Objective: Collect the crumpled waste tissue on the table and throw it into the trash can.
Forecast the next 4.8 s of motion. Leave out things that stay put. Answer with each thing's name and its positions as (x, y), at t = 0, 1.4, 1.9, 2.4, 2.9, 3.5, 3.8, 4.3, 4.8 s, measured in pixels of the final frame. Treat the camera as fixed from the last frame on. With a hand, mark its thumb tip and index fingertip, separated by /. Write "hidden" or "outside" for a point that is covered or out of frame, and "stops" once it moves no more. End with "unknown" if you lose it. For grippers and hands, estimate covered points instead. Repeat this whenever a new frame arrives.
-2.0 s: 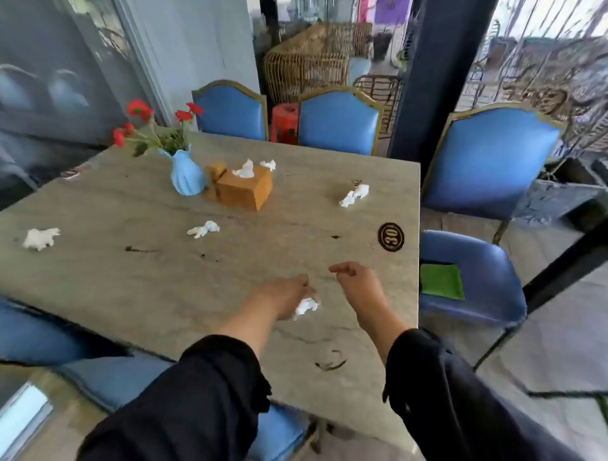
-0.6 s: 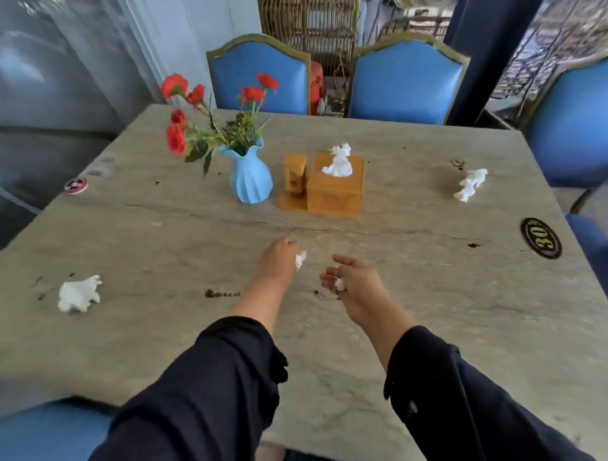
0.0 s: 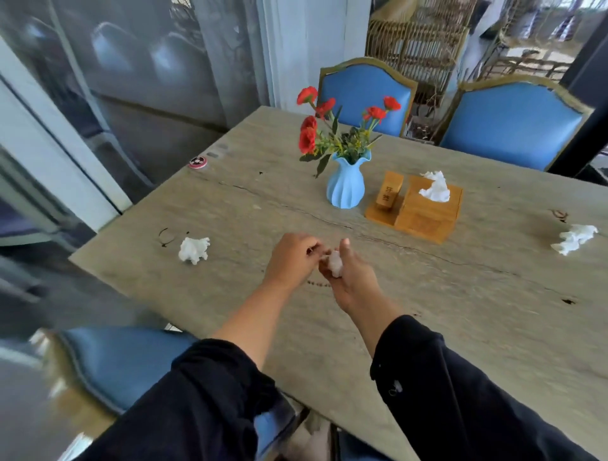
crumpled white tissue: (335, 265) (396, 305) outside outside outside hidden hidden hidden hidden
large crumpled white tissue: (194, 250) (397, 295) outside outside hidden hidden hidden hidden hidden
left hand: (327, 247)/(324, 252) (403, 277)/(387, 278) outside outside outside outside outside outside (588, 225)/(601, 216)
right hand: (341, 239)/(330, 248) (417, 269)/(382, 271) outside outside outside outside outside outside (594, 233)/(574, 224)

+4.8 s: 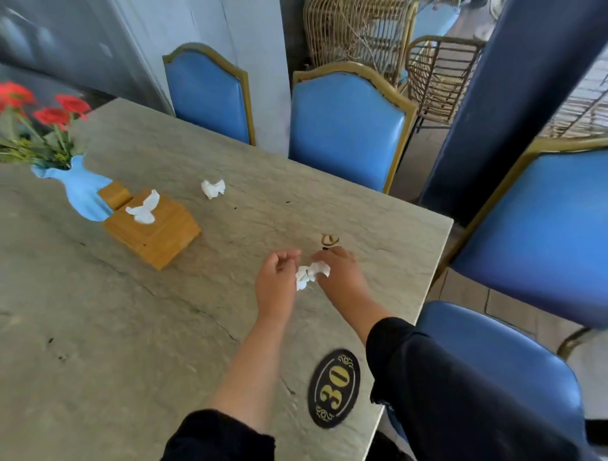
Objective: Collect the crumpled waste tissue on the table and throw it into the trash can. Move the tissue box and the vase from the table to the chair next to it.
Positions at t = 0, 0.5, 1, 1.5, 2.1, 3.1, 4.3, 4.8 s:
two-lobed crumpled white tissue: (311, 274) (279, 265) (232, 264) (198, 246) (197, 250) outside hidden hidden
small crumpled white tissue: (213, 188) (213, 188) (213, 188) (213, 188) (200, 198) outside hidden hidden
left hand: (289, 264)/(299, 253) (265, 255)/(266, 243) (215, 257)/(220, 247) (186, 231)/(192, 229) (185, 236)/(190, 232) outside outside (89, 384)/(95, 383)
right hand: (324, 272)/(312, 258) (277, 262)/(284, 246) (231, 254)/(227, 248) (212, 204)/(198, 194) (202, 201)/(195, 202) outside outside (135, 371)/(147, 344)

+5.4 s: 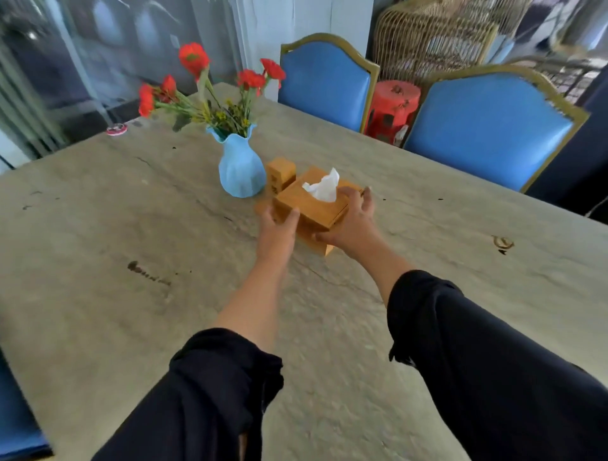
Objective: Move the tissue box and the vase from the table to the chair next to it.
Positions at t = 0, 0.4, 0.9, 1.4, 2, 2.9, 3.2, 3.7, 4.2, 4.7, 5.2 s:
wooden tissue box: (316, 206) (343, 215) (604, 281) outside outside outside stops
left hand: (303, 205)/(283, 202) (331, 219)/(305, 209) outside/(569, 267) outside outside outside (552, 394)/(575, 376) outside/(340, 450) outside/(15, 394) (26, 274)/(33, 253) (139, 190)/(143, 180)
right hand: (312, 235)/(339, 187) (342, 249)/(370, 199) outside outside outside outside outside outside (126, 426)/(112, 411) (132, 290)/(140, 267) (183, 193)/(214, 179)

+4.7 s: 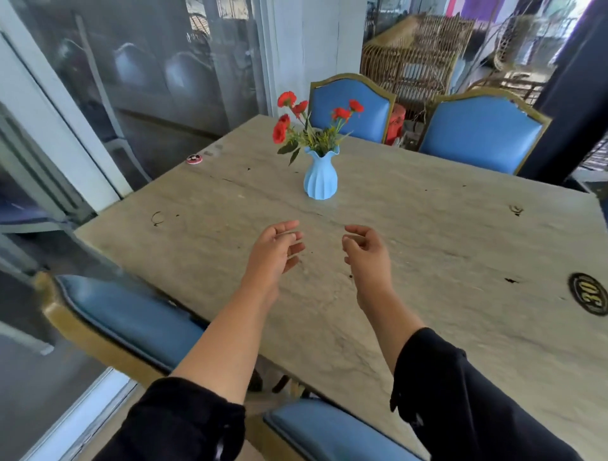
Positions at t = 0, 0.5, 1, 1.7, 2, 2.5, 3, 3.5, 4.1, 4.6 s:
blue vase with red flowers: (320, 176) (320, 176) (321, 177) (407, 206) (560, 294) outside outside outside outside outside
left hand: (293, 236)/(299, 223) (279, 195)/(284, 188) (306, 185)/(311, 179) (380, 219)/(386, 201) (520, 309)/(521, 281) outside outside outside outside outside
right hand: (348, 241)/(347, 228) (311, 194)/(328, 183) (310, 189)/(335, 168) (386, 223)/(429, 200) (525, 317)/(597, 292) outside outside outside outside outside

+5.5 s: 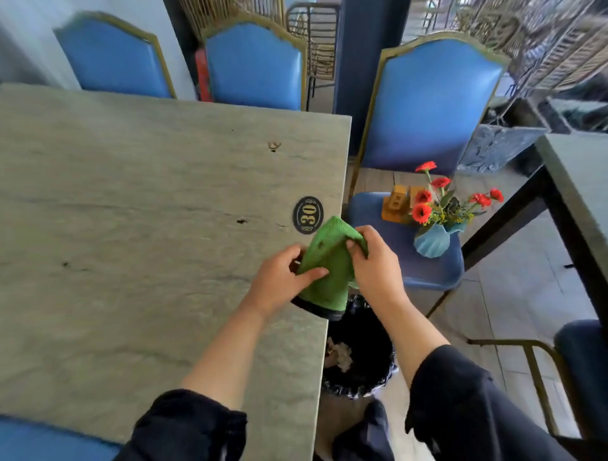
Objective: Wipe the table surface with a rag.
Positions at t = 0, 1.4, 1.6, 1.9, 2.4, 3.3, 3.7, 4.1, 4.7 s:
green rag with black trim: (329, 266) (274, 347) (222, 408) (279, 338) (289, 284) (263, 241) (243, 233) (249, 249) (272, 190)
left hand: (328, 270)/(320, 258) (192, 315)/(182, 292) (186, 318)/(183, 292) (188, 320)/(182, 290) (189, 295)/(186, 267) (192, 253)/(192, 236) (189, 255)/(192, 236) (278, 233)/(262, 217) (295, 190)/(298, 171)
right hand: (348, 238)/(348, 236) (236, 356)/(254, 319) (182, 438)/(190, 387) (240, 344)/(257, 309) (257, 292)/(270, 262) (244, 252)/(239, 228) (218, 243)/(216, 219) (308, 203)/(306, 193) (317, 171)/(315, 161)

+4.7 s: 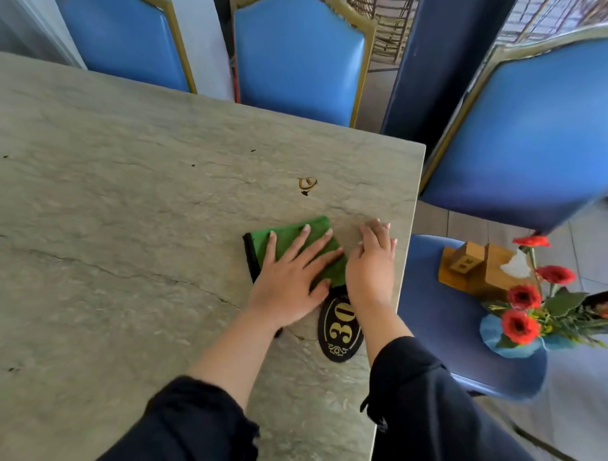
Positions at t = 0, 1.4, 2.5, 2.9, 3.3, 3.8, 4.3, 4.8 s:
green rag with black trim: (295, 261) (242, 157) (195, 187) (193, 232) (196, 337) (173, 348) (145, 355) (153, 305)
left hand: (329, 278)/(338, 244) (261, 152)/(263, 136) (217, 184)/(218, 163) (219, 234)/(222, 207) (225, 348)/(234, 309) (205, 353)/(210, 313) (177, 361)/(184, 321) (179, 316)/(193, 283)
right hand: (366, 245)/(366, 224) (306, 212)/(327, 190) (268, 204)/(287, 184) (272, 257)/(278, 229) (274, 295)/(272, 264) (254, 386)/(250, 346) (265, 420)/(273, 371) (262, 418)/(272, 371)

